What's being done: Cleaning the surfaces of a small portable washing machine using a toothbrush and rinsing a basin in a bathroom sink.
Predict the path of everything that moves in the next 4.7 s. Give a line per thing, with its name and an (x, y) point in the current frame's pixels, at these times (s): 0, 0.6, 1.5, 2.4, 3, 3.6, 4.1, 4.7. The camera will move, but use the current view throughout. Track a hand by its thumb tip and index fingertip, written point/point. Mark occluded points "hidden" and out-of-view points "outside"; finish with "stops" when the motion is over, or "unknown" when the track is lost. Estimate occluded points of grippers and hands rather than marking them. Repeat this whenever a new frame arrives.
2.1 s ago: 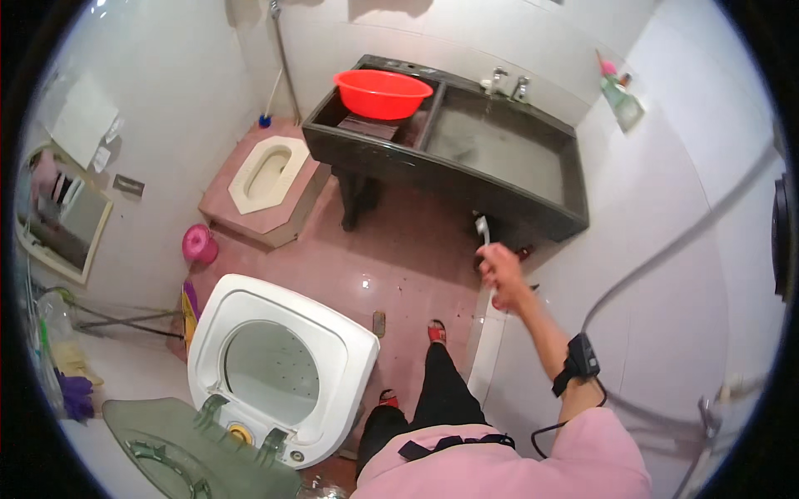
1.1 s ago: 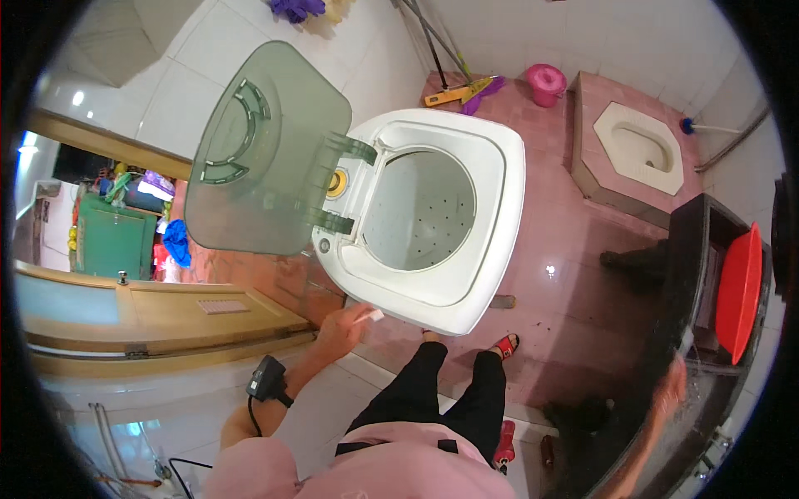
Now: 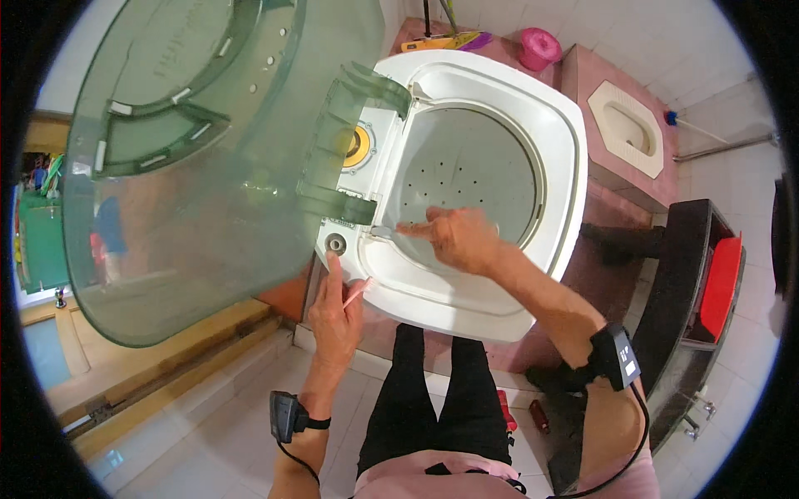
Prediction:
grey-white toothbrush: (391, 232) (400, 193) (364, 257) (379, 249) (378, 256) (382, 270) (376, 250) (456, 300)
right hand: (444, 235)/(410, 227) (435, 188)/(417, 193) (412, 272)/(388, 254) (394, 298)/(392, 254) (389, 314)/(395, 265) (402, 311)/(396, 269) (392, 306)/(390, 262) (504, 320)/(469, 293)

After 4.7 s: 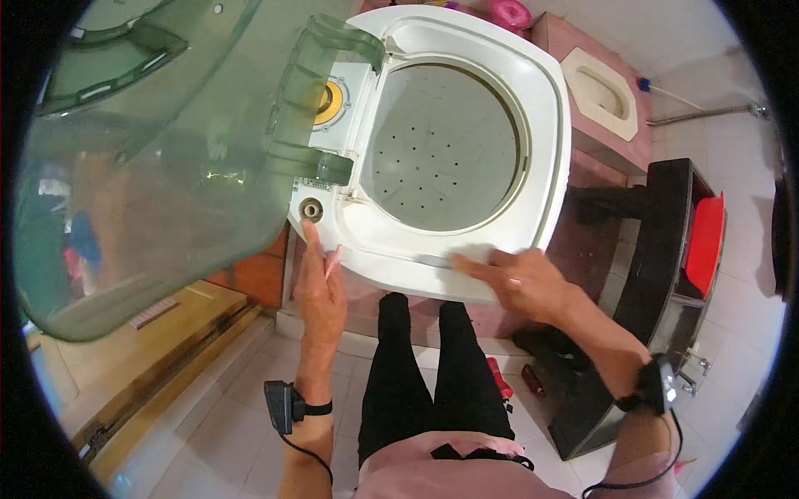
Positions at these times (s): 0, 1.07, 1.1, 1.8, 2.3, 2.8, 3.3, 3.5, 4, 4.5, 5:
grey-white toothbrush: (443, 262) (366, 237) (385, 247) (520, 264) (535, 248) (529, 254) (544, 225) (554, 185) (557, 158) (551, 115) (546, 153)
right hand: (497, 279)/(458, 253) (424, 270)/(400, 234) (436, 276)/(412, 242) (554, 284)/(532, 255) (562, 244)/(532, 232) (560, 250)/(528, 241) (580, 214)/(557, 210) (569, 179)/(561, 173) (564, 140)/(570, 138) (572, 129)/(569, 120) (571, 197)/(555, 156)

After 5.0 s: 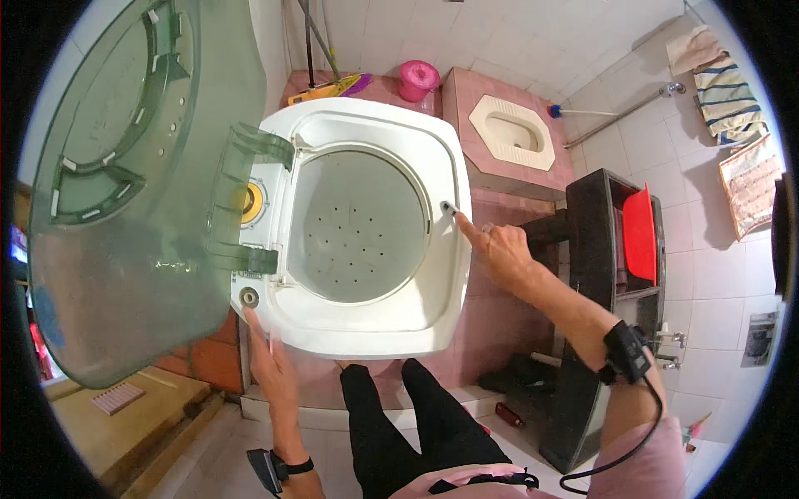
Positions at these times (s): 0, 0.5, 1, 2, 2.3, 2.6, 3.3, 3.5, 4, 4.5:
grey-white toothbrush: (452, 211) (456, 184) (457, 181) (351, 122) (438, 151) (354, 147) (383, 145) (347, 138) (383, 154) (416, 170)
right hand: (482, 244)/(460, 212) (477, 215)/(464, 187) (469, 211)/(469, 181) (371, 160)/(364, 123) (453, 180)/(444, 149) (392, 165)/(373, 143) (416, 158)/(385, 143) (392, 145)/(358, 133) (422, 179)/(397, 153) (439, 202)/(423, 168)

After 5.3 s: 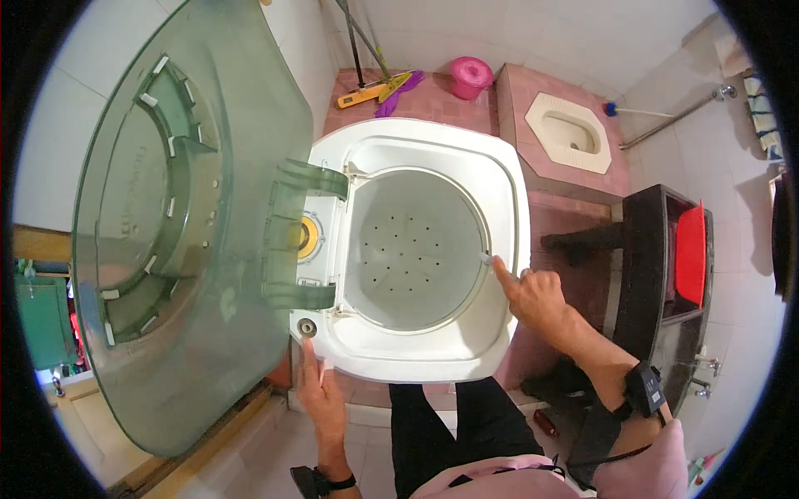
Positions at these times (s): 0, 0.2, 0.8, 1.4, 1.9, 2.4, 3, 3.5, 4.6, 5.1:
grey-white toothbrush: (491, 259) (436, 194) (365, 181) (377, 183) (356, 245) (369, 263) (353, 196) (346, 183) (350, 226) (352, 219)
pink toothbrush: (323, 371) (350, 383) (376, 351) (377, 355) (373, 356) (374, 353) (382, 350) (380, 352) stops
left hand: (325, 368)/(307, 341) (337, 374)/(321, 347) (355, 338)/(348, 318) (356, 338)/(347, 322) (356, 336)/(345, 321) (358, 335)/(347, 319) (363, 333)/(352, 315) (359, 331)/(350, 317) stops
right hand: (522, 284)/(505, 250) (467, 232)/(448, 198) (388, 216)/(376, 191) (396, 208)/(395, 202) (373, 266)/(372, 264) (393, 287)/(389, 278) (361, 223)/(361, 211) (361, 210)/(359, 200) (350, 252)/(352, 264) (351, 249)/(357, 251)

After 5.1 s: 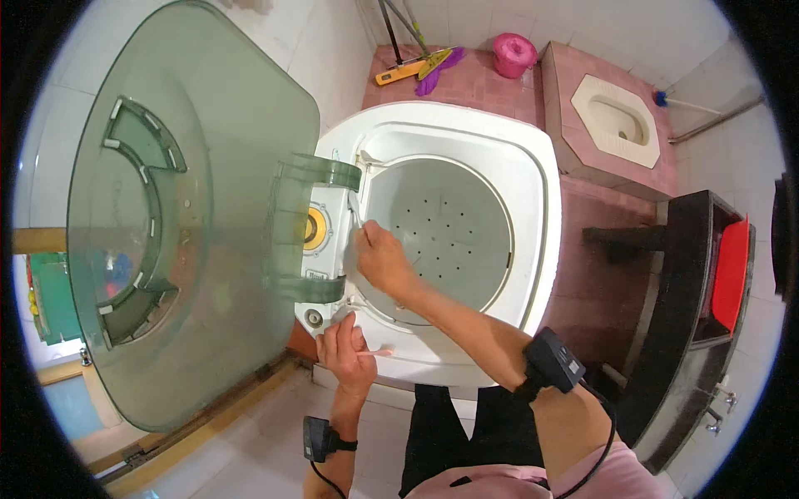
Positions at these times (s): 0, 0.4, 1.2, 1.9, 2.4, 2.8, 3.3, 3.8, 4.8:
grey-white toothbrush: (357, 216) (365, 172) (436, 146) (353, 145) (536, 177) (479, 149) (509, 136) (537, 195) (548, 380)
pink toothbrush: (373, 353) (368, 355) (367, 356) (379, 350) (375, 350) (364, 352) (358, 352) (362, 339) (540, 381)
left hand: (355, 332)/(347, 318) (350, 337)/(345, 321) (353, 336)/(345, 321) (362, 333)/(355, 316) (356, 330)/(351, 317) (352, 344)/(342, 320) (351, 337)/(343, 316) (350, 327)/(345, 310) (558, 386)/(559, 380)
right hand: (354, 247)/(362, 248) (378, 204)/(385, 194) (466, 167)/(465, 152) (372, 163)/(378, 149) (543, 199)/(547, 194) (495, 174)/(498, 168) (528, 163)/(531, 160) (554, 232)/(558, 218) (543, 401)/(547, 390)

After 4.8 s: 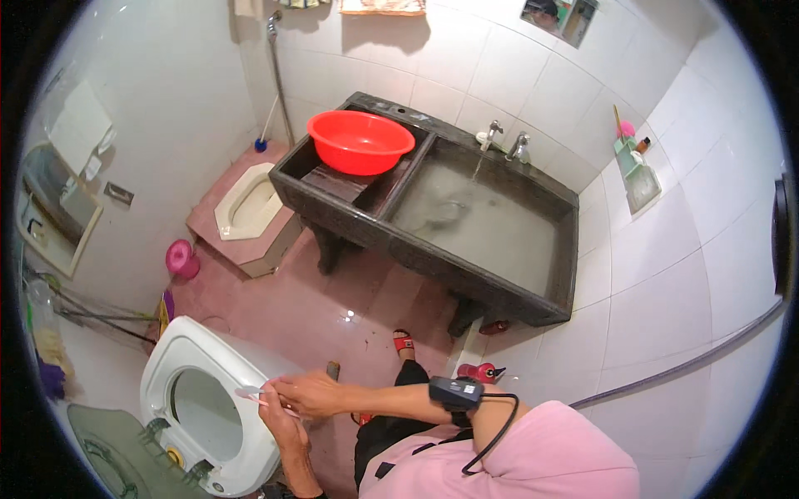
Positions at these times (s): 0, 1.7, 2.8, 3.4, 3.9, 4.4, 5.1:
grey-white toothbrush: (260, 393) (320, 361) (331, 341) (348, 322) (341, 332) (341, 326) (345, 351)
pink toothbrush: (253, 399) (314, 362) (322, 341) (341, 320) (335, 332) (336, 326) (340, 354)
grey cloth: (442, 217) (442, 217) (481, 238) (590, 196) (567, 243) (542, 307) (453, 265)
left hand: (264, 389)/(277, 383) (333, 358)/(337, 371) (342, 345)/(347, 354) (358, 326)/(361, 336) (348, 335)/(353, 345) (349, 331)/(354, 341) (355, 354)/(362, 363)
right hand: (285, 399)/(282, 393) (502, 206)/(502, 205) (501, 217)/(506, 224) (598, 201)/(600, 199) (569, 264)/(568, 256) (526, 318)/(532, 304) (448, 276)/(437, 260)

